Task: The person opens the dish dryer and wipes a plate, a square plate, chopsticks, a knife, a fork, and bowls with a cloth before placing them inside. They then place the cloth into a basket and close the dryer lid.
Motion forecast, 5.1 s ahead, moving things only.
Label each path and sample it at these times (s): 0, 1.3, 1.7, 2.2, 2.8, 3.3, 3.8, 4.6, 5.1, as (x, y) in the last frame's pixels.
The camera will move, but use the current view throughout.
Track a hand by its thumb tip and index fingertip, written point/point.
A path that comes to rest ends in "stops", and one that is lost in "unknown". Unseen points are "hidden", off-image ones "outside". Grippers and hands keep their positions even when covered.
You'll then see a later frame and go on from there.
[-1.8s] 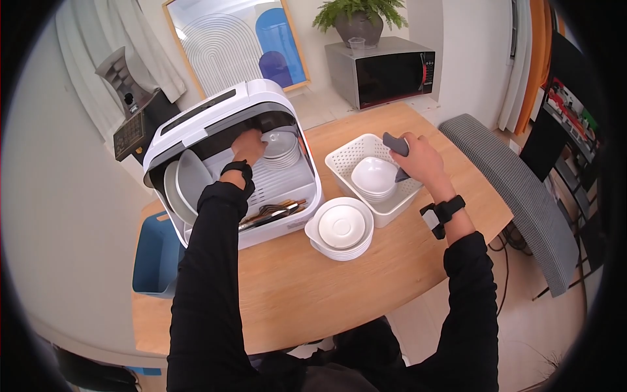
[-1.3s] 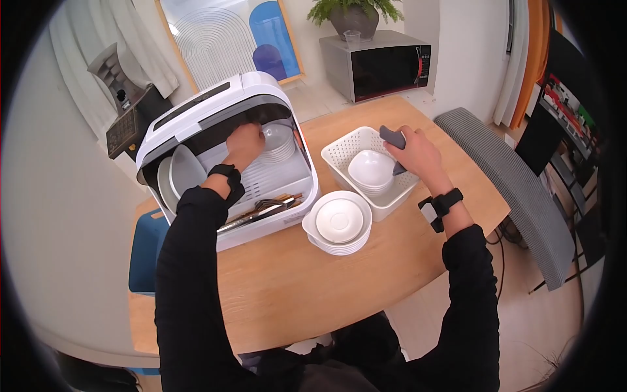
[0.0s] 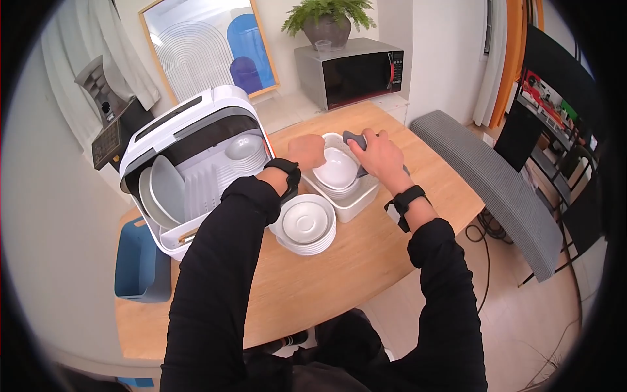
gray cloth: (356, 142) (161, 199) (154, 225) (181, 225) (173, 217) (186, 202) (180, 195) (176, 199) (173, 188)
small white bowl: (335, 169) (164, 241) (160, 250) (151, 244) (149, 236) (163, 195) (167, 174) (161, 180) (156, 199)
left hand: (323, 161)/(313, 154) (152, 232)/(153, 220) (144, 236)/(146, 225) (145, 233)/(146, 220) (141, 223)/(140, 210) (147, 206)/(141, 204) (153, 205)/(158, 205) (154, 206)/(154, 193) (137, 198)/(155, 193)
right hand: (351, 142)/(367, 137) (159, 211)/(168, 184) (158, 245)/(156, 214) (173, 238)/(169, 206) (165, 221)/(159, 194) (176, 195)/(180, 178) (175, 192)/(180, 170) (171, 195)/(171, 162) (173, 195)/(151, 177)

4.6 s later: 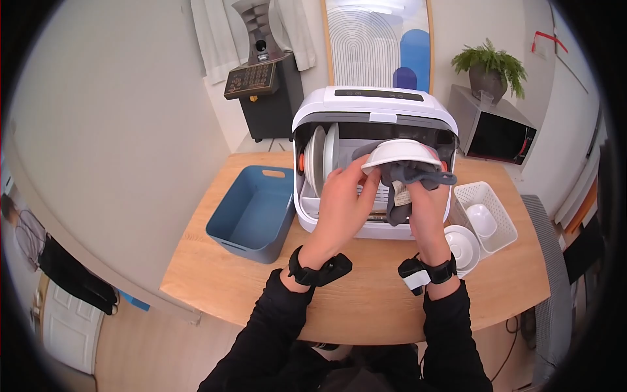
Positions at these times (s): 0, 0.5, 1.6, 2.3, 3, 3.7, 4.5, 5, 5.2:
gray cloth: (404, 181) (420, 172) (408, 189) (408, 184) (408, 175) (392, 191) (513, 192) (516, 189) (517, 188)
small white bowl: (402, 156) (388, 170) (404, 167) (388, 151) (386, 170) (372, 177) (407, 148) (414, 155) (416, 156)
left hand: (373, 175)/(377, 162) (355, 156)/(366, 161) (379, 190)/(383, 162) (389, 199)/(391, 194) (368, 165)/(367, 149) (361, 163)/(359, 155) (388, 137)/(388, 142) (399, 144)/(392, 148) (402, 148)/(395, 148)
right hand: (401, 175)/(415, 145) (403, 176)/(411, 150) (390, 199)/(406, 158) (406, 165)/(406, 155) (404, 169)/(419, 151) (390, 197)/(392, 178) (519, 181)/(525, 171) stops

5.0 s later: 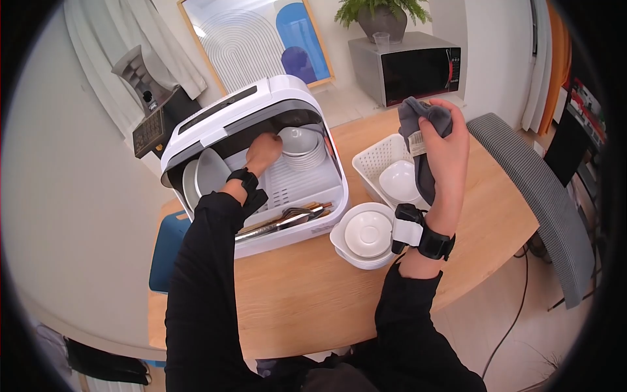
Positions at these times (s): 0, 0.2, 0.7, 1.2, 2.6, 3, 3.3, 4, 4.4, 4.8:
gray cloth: (420, 132) (421, 131) (421, 129) (491, 115) (432, 114) (219, 214) (233, 235) (248, 211) (254, 193) (247, 193)
small white bowl: (400, 180) (400, 180) (400, 180) (400, 180) (299, 214) (206, 248) (180, 239) (213, 218) (219, 197) (204, 204)
left hand: (278, 138)/(277, 143) (285, 139)/(281, 141) (282, 137)/(275, 141) (305, 165)/(305, 163) (281, 197)/(280, 188) (202, 216)/(205, 207) (187, 219)/(185, 211) (211, 212)/(209, 201) (216, 207)/(212, 191) (200, 205)/(191, 189)
right hand: (425, 119)/(432, 103) (425, 118)/(432, 102) (426, 116)/(433, 100) (496, 98)/(505, 84) (431, 110)/(433, 82) (223, 222)/(210, 179) (219, 241)/(210, 194) (242, 213)/(226, 184) (254, 193)/(235, 160) (248, 188)/(233, 154)

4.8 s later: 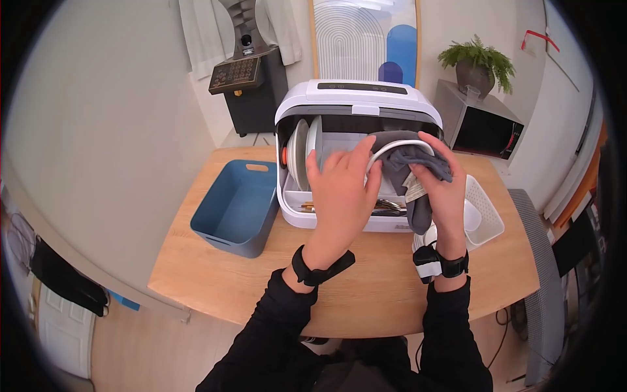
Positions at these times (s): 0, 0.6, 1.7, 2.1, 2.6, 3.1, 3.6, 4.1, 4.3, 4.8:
gray cloth: (411, 171) (415, 170) (425, 176) (420, 178) (401, 167) (444, 164) (488, 184) stops
small white bowl: (397, 164) (400, 157) (398, 187) (382, 163) (392, 151) (374, 163) (391, 137) (396, 146) (395, 147) (402, 146)
left hand: (371, 162)/(376, 145) (373, 169)/(374, 153) (378, 162)/(380, 149) (357, 152)/(353, 141) (374, 168)/(372, 150) (354, 162)/(350, 153) (378, 137)/(369, 126) (383, 143)/(378, 135) (381, 146)/(373, 137) (423, 194)/(420, 190)
right hand: (412, 168)/(417, 137) (414, 164)/(420, 137) (436, 157)/(415, 139) (428, 147)/(412, 143) (390, 166)/(400, 150) (445, 170)/(447, 153) (490, 179)/(496, 167) stops

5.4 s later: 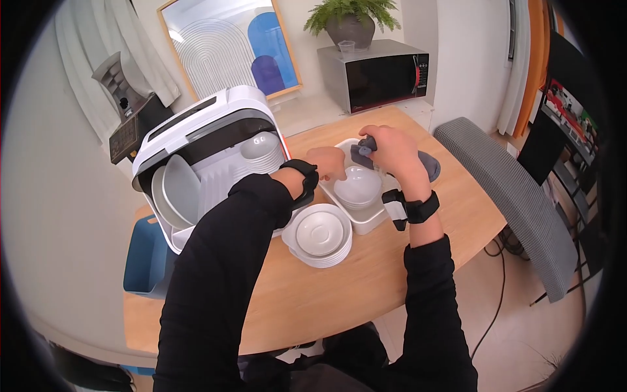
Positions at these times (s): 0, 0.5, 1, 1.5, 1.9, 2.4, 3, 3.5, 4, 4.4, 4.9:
gray cloth: (365, 152) (371, 146) (323, 142) (190, 223) (205, 210) (203, 211) (207, 209) (203, 203) (202, 204) (212, 190) (210, 204)
small white bowl: (357, 185) (353, 183) (274, 195) (168, 234) (175, 210) (180, 214) (179, 206) (178, 201) (178, 201) (172, 215) (177, 221)
left hand: (339, 179)/(331, 176) (339, 173)/(335, 168) (262, 178)/(263, 169) (167, 213)/(168, 206) (177, 209)/(174, 199) (182, 214)/(178, 200) (181, 210)/(179, 200) (179, 211)/(176, 199) (182, 211)/(180, 203) (162, 206)/(164, 199) (164, 207)/(163, 199)
right hand: (372, 153)/(366, 134) (376, 147)/(373, 126) (318, 137)/(318, 113) (180, 222)/(179, 194) (195, 204)/(195, 183) (201, 208)/(188, 188) (198, 201)/(195, 180) (194, 195)/(192, 173) (191, 193)/(192, 172) (198, 180)/(204, 161) (194, 179)/(196, 179)

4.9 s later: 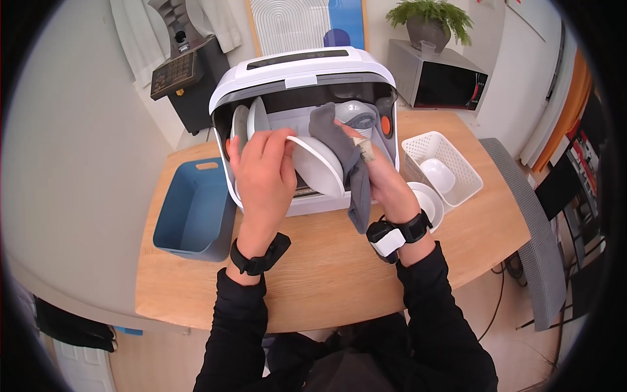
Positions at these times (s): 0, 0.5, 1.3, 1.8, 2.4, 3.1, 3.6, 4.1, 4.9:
gray cloth: (345, 155) (331, 142) (332, 181) (458, 157) (464, 168) (462, 168) (463, 168) (460, 165) (470, 127)
small white bowl: (318, 165) (308, 152) (322, 170) (339, 110) (357, 111) (356, 110) (362, 111) stops
small white bowl: (437, 175) (437, 175) (437, 175) (437, 175) (437, 175) (437, 175) (437, 175) (438, 177) (445, 149)
left hand: (283, 146)/(290, 135) (299, 154)/(298, 140) (306, 165)/(302, 175) (320, 112)/(319, 107) (342, 110)/(347, 118) (345, 109)/(339, 118) (425, 149)/(418, 151) (429, 166)/(423, 159) (433, 133)/(430, 123)
right hand: (342, 123)/(326, 125) (326, 138)/(337, 117) (345, 182)/(332, 164) (460, 150)/(462, 135) (466, 158)/(470, 148) (467, 158)/(470, 150) (467, 158)/(469, 149) (465, 154)/(468, 148) (471, 122)/(477, 114)

